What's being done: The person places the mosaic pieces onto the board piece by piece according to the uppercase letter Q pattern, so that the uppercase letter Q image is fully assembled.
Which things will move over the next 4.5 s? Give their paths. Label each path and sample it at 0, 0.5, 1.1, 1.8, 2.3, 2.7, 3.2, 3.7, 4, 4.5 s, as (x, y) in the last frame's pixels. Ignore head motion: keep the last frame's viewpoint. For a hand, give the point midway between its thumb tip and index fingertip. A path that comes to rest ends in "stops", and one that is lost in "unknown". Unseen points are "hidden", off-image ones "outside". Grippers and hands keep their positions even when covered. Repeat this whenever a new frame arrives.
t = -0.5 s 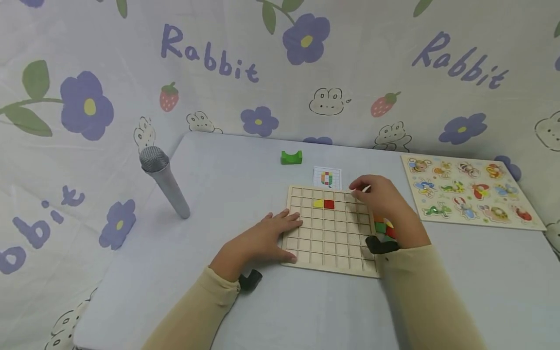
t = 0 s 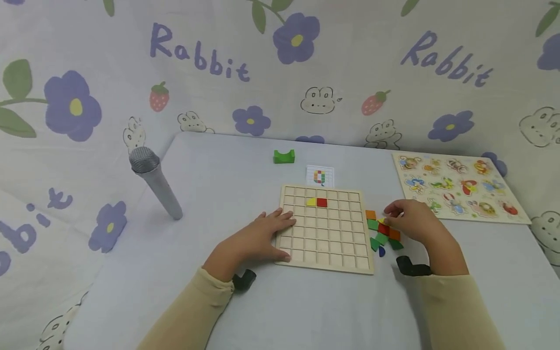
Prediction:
yellow quarter-circle tile: (386, 222) (384, 219) (339, 197) (332, 203) stops
green square tile: (373, 225) (373, 225) (373, 225) (373, 225) (373, 225) (373, 225) (373, 224) (373, 222) (364, 207) (333, 211)
right hand: (378, 214) (379, 217) (339, 195) (333, 201) (344, 194) (386, 211) (370, 220) (371, 221) (364, 205) (335, 206)

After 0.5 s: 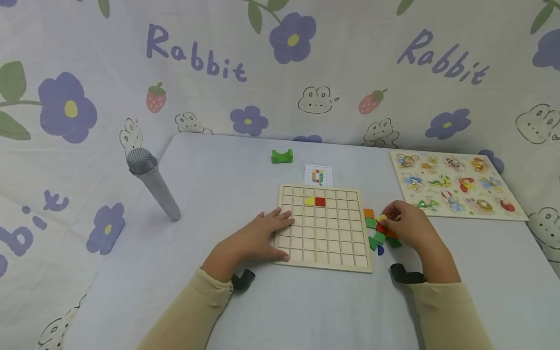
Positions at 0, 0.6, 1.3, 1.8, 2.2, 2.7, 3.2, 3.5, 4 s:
yellow quarter-circle tile: (382, 218) (337, 196) (330, 202) stops
green square tile: (371, 223) (371, 223) (371, 223) (371, 223) (371, 223) (371, 222) (372, 221) (362, 206) (331, 210)
right hand: (377, 215) (337, 195) (331, 200) (342, 193) (384, 210) (368, 219) (369, 220) (362, 204) (333, 205)

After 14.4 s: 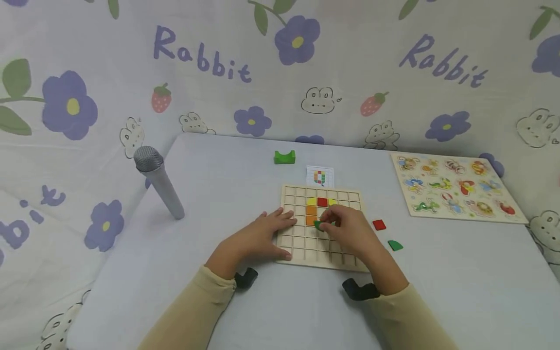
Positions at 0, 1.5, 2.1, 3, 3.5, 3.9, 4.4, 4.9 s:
red square tile: (379, 225) (379, 225) (382, 226) (323, 228) stops
right hand: (324, 220) (366, 208) (375, 223) (325, 222) (324, 225) (326, 224) (385, 235) (383, 235)

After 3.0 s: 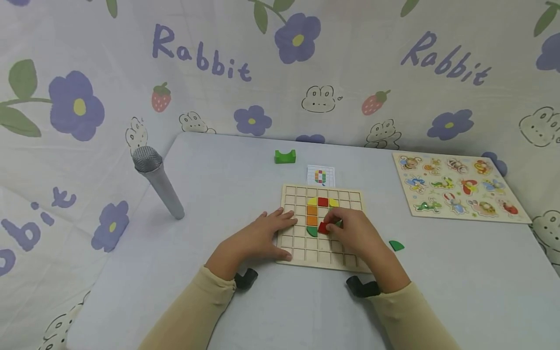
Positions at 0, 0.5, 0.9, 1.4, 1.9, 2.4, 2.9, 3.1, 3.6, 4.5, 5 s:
green quarter-circle tile: (396, 246) (396, 246) (396, 246) (395, 243) (394, 241) (346, 228) (345, 232) (339, 236) (337, 234) stops
right hand: (326, 222) (325, 225) (327, 224) (387, 235) (385, 235) (345, 223) (345, 223) (342, 225) (335, 231) stops

